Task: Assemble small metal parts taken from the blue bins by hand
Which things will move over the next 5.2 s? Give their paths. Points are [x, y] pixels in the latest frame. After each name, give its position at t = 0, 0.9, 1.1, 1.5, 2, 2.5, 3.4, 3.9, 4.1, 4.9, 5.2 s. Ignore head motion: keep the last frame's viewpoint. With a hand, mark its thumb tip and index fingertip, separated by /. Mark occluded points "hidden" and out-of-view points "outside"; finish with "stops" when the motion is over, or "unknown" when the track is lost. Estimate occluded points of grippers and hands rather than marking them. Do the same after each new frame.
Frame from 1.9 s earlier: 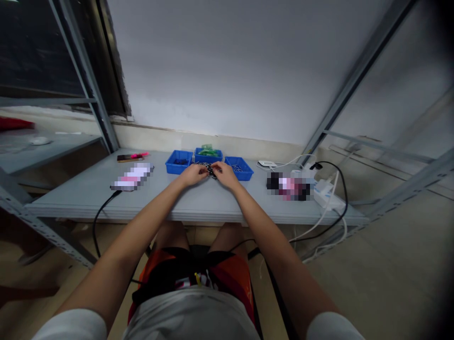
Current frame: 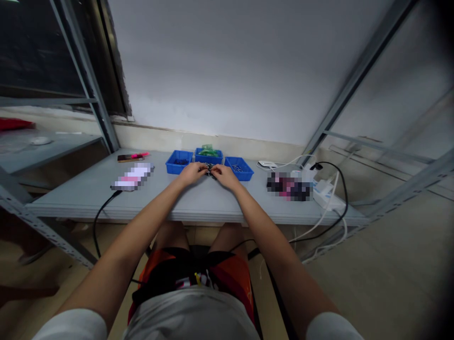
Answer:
small dark metal parts: [206, 170] [206, 170] [206, 170] [208, 171] [206, 171] [206, 171] [207, 171] [198, 160] hidden hidden hidden
left hand: [207, 170]/[209, 171] [209, 173]/[210, 173] [209, 172]/[210, 173] [207, 176]/[209, 177] [209, 172]/[210, 173] [208, 171]/[209, 172] [209, 173]/[209, 175] [201, 160]/[201, 159] [188, 158]/[188, 158] [209, 173]/[210, 173] [210, 176]/[210, 176]

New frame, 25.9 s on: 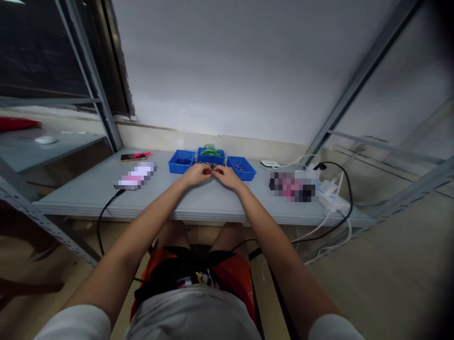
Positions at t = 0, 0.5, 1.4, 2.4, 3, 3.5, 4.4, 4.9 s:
small dark metal parts: [211, 171] [211, 171] [197, 160] hidden hidden hidden hidden hidden
left hand: [210, 175]/[212, 175] [210, 175]/[210, 176] [200, 161]/[200, 160] [208, 172]/[209, 172] [208, 174]/[209, 175] [207, 175]/[210, 175] [210, 176]/[213, 176] [210, 173]/[211, 174]
right hand: [212, 172]/[212, 174] [213, 172]/[212, 173] [217, 172]/[215, 173] [222, 178]/[214, 177] [222, 178]/[214, 176] [223, 177]/[214, 172] [215, 178]/[210, 171] [216, 172]/[213, 173]

